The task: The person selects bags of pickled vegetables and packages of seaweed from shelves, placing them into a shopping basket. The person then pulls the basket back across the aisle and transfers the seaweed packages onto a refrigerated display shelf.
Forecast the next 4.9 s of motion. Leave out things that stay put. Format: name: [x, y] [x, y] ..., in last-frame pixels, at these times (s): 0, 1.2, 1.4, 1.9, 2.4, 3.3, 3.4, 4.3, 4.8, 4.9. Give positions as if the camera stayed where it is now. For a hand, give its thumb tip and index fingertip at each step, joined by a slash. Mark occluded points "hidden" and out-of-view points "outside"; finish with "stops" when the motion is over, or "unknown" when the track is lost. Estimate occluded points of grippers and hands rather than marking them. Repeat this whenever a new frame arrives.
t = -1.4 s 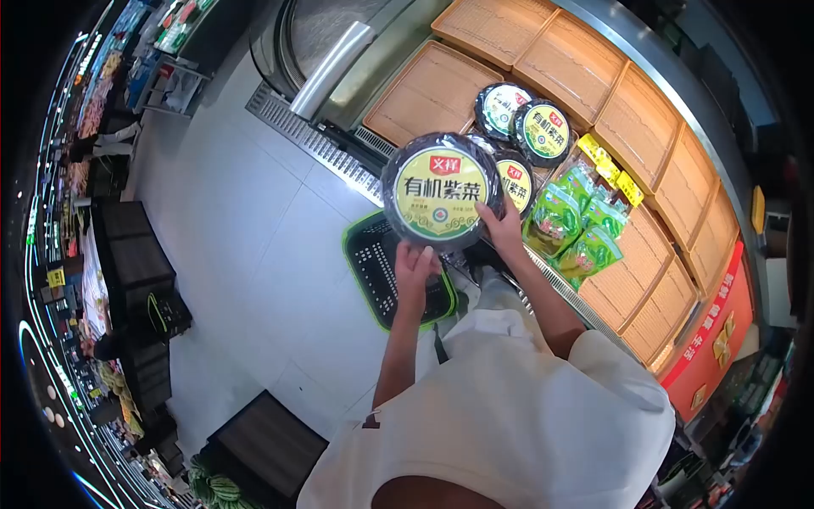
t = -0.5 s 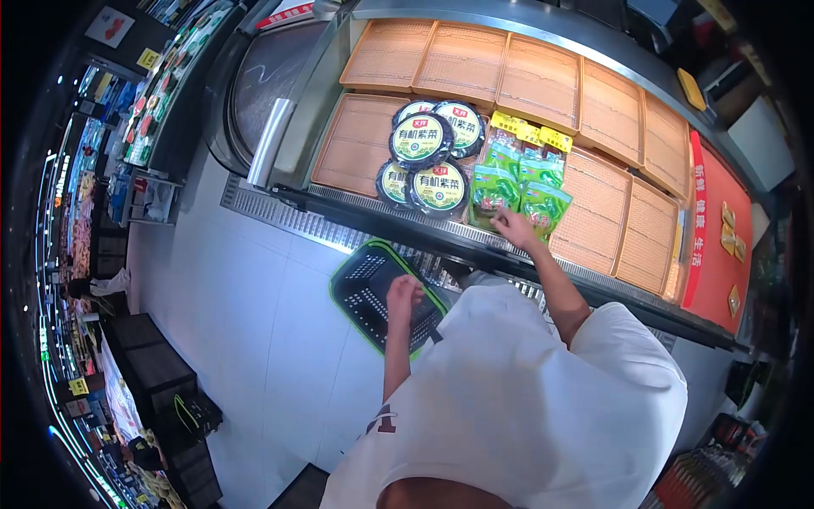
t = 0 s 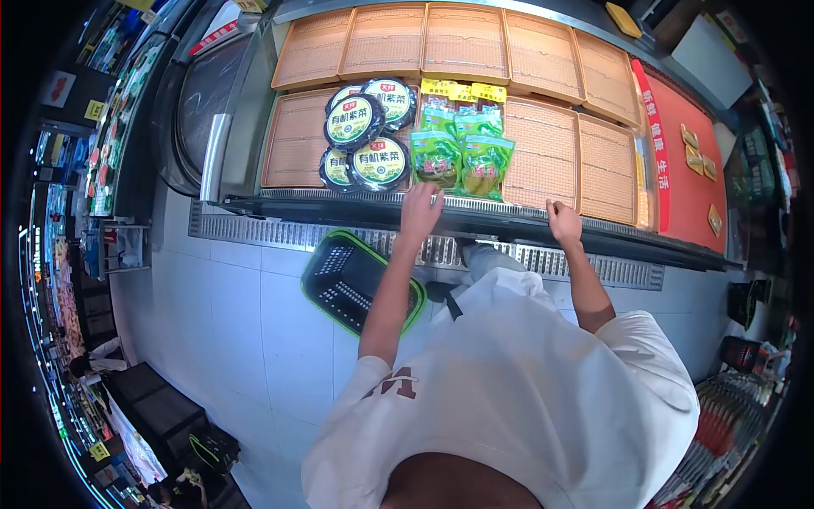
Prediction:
green pickled vegetable bag: [485, 167] [499, 169] [490, 158] [448, 162] [348, 270] [387, 291] stops
green pickled vegetable bag: [435, 160] [435, 160] [435, 160] [435, 160] [435, 160] [435, 160] [435, 160] [435, 160] [416, 165] [410, 170]
left hand: [441, 193]/[435, 193] [493, 178]/[471, 162] [509, 165]/[494, 154] [459, 171]/[443, 165] [347, 279]/[342, 277] [393, 299]/[393, 297] [392, 299]/[393, 297] [440, 276]/[440, 274] [409, 188]/[387, 181] [407, 182]/[386, 172]
right hand: [548, 203]/[554, 214] [531, 140]/[523, 144] [526, 122]/[513, 126] [485, 165]/[483, 168] [381, 194]/[385, 185] [388, 213]/[391, 205] [387, 216]/[387, 207] [449, 161]/[456, 162] [441, 127]/[432, 132] [433, 125]/[422, 132]

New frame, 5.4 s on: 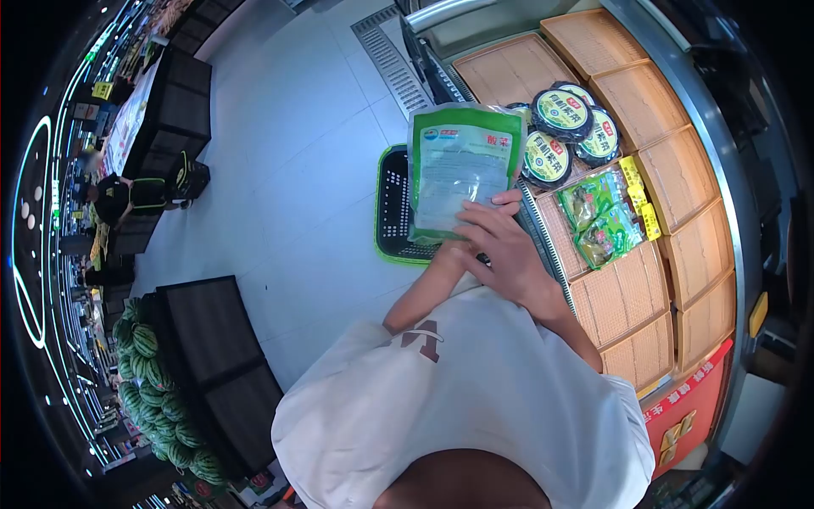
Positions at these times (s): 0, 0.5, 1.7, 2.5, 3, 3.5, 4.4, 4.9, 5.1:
green pickled vegetable bag: [464, 172] [466, 175] [418, 231] [432, 227] stops
green pickled vegetable bag: [607, 237] [607, 237] [607, 237] [607, 237] [599, 246] [601, 236] [591, 222] [583, 207] [564, 205]
left hand: [479, 171]/[520, 173] [428, 176]/[414, 163] [412, 221]/[412, 222] [442, 236]/[446, 254] [468, 233]/[469, 235] [501, 239]/[500, 238] [575, 247]/[578, 224] [568, 230]/[567, 208] [548, 165]/[542, 129]
right hand: [462, 256]/[463, 230] [474, 201]/[476, 187] [509, 194]/[522, 187] [509, 193]/[521, 183] [620, 246]/[628, 257] [627, 250]/[619, 253] [654, 244]/[645, 241] [604, 238]/[597, 229] [590, 237]/[586, 230]

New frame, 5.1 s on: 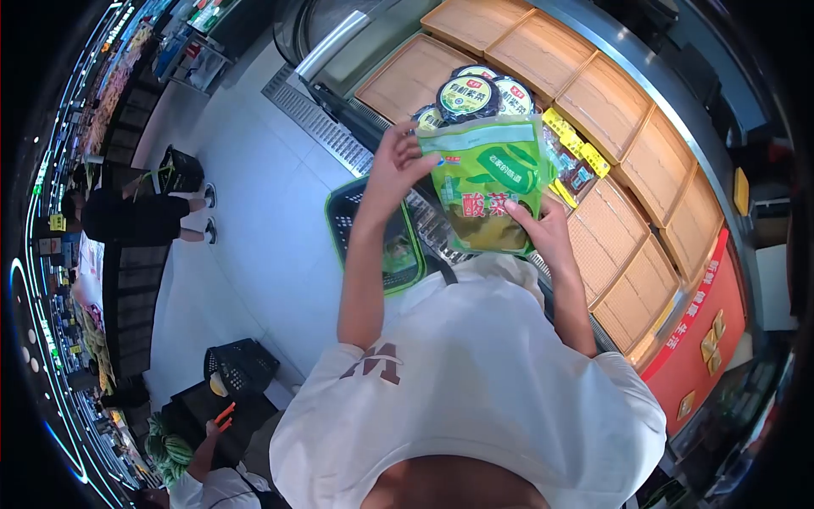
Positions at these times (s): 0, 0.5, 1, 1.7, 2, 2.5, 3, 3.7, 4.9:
green pickled vegetable bag: [488, 185] [440, 202] [346, 234] [386, 253] stops
green pickled vegetable bag: [526, 166] [526, 166] [526, 166] [526, 166] [526, 166] [526, 166] [526, 166] [569, 165] [543, 140]
left hand: [437, 157]/[423, 127] [409, 176]/[399, 189] [344, 233]/[343, 238] [374, 266]/[380, 269] [398, 274]/[398, 276] [404, 243]/[407, 245] [406, 315]/[407, 313] [470, 200]/[464, 191] [491, 172]/[485, 161]
right hand: [511, 205]/[508, 200] [460, 211]/[456, 192] [433, 190]/[442, 176] [433, 190]/[439, 184] [430, 188]/[440, 178] [538, 193]/[532, 198] [540, 181]/[536, 186] [590, 191]/[586, 189] [548, 189]/[547, 174]

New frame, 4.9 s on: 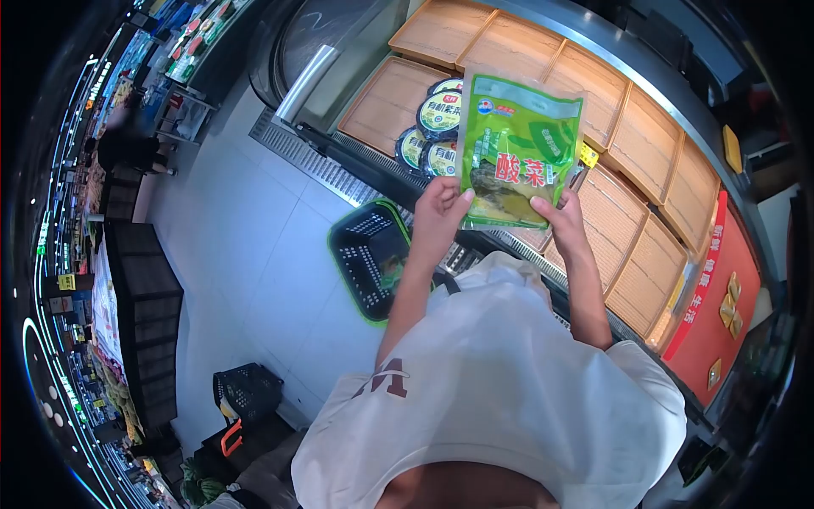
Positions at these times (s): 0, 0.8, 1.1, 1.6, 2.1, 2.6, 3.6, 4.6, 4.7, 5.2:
green pickled vegetable bag: [519, 153] [511, 150] [460, 145] [496, 165] [463, 190] [442, 223] [420, 297] stops
black shopping basket with green rim and handle: [374, 260] [374, 260] [374, 260] [374, 260] [374, 260] [374, 260] [374, 260] [369, 260] [363, 259] [368, 287]
left hand: [473, 195]/[466, 185] [465, 199]/[449, 178] [487, 199]/[474, 171] [470, 227]/[469, 191] [411, 199]/[408, 190] [396, 234]/[403, 254] [400, 296]/[408, 298] [394, 323]/[395, 314] [387, 323]/[384, 312] [347, 309]/[340, 310]
right hand: [533, 200]/[530, 184] [531, 193]/[533, 177] [488, 223]/[499, 182] [517, 209]/[518, 182] [497, 221]/[494, 196] [480, 225]/[465, 201] [458, 227]/[462, 218] [459, 227]/[462, 218] [458, 227]/[461, 216] [466, 238]/[475, 223]

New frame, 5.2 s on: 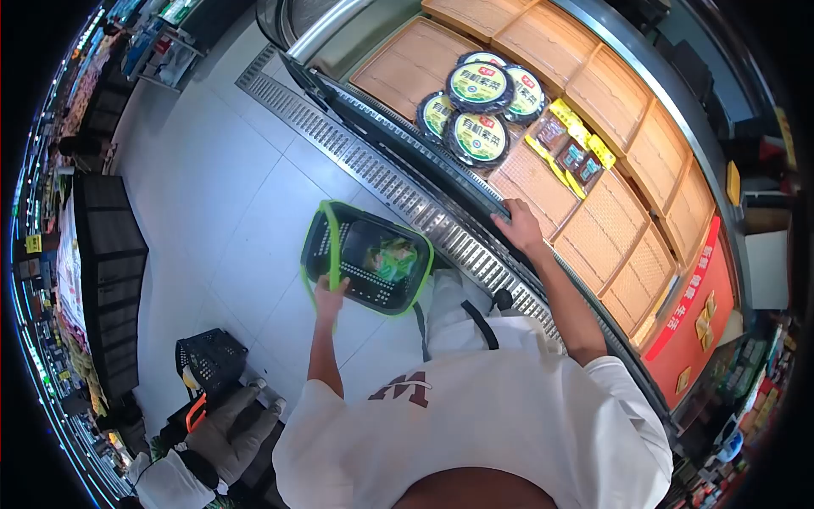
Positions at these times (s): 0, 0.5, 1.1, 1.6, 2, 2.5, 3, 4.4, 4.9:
black shopping basket with green rim and handle: [368, 258] [421, 341] [486, 390] [506, 428] [511, 431] [560, 460] [607, 448] [666, 459] [690, 442]
left hand: [346, 282]/[337, 283] [354, 377]/[347, 369] [459, 439]/[448, 434] [522, 455]/[514, 459] [537, 438]/[525, 444] [575, 461]/[571, 465] [630, 439]/[624, 442] [677, 446]/[676, 450] [701, 426]/[700, 429]
right hand: [497, 218]/[505, 204] [597, 320]/[607, 308] [634, 380]/[647, 374] [558, 451]/[556, 452] [552, 484]/[549, 483] [581, 487]/[578, 484] [573, 488]/[573, 483] [672, 450]/[670, 449] [683, 446]/[680, 445]

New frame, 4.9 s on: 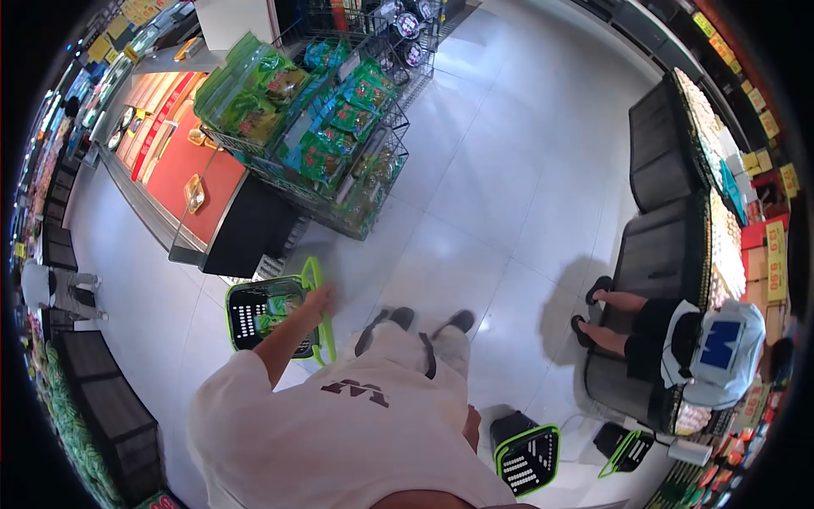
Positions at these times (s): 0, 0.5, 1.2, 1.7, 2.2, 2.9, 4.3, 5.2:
green pickled vegetable bag: [280, 313] [280, 313] [280, 313] [280, 313] [280, 313] [431, 172] [310, 10] [315, 19]
black shopping basket with green rim and handle: [272, 317] [375, 282] [453, 165] [450, 133] [439, 137] [441, 144] stops
left hand: [332, 287]/[328, 294] [419, 225]/[415, 236] [431, 105]/[431, 115] [424, 158]/[419, 163] [421, 173]/[415, 182] [432, 177]/[428, 181] [298, 12]/[293, 16] [450, 94]/[446, 95]
right hand: [472, 399]/[470, 400] [551, 319]/[550, 318] [569, 197]/[567, 202] [556, 151]/[557, 154] [472, 110]/[471, 112] [471, 140]/[468, 140] [470, 29]/[468, 32] [476, 114]/[475, 115]

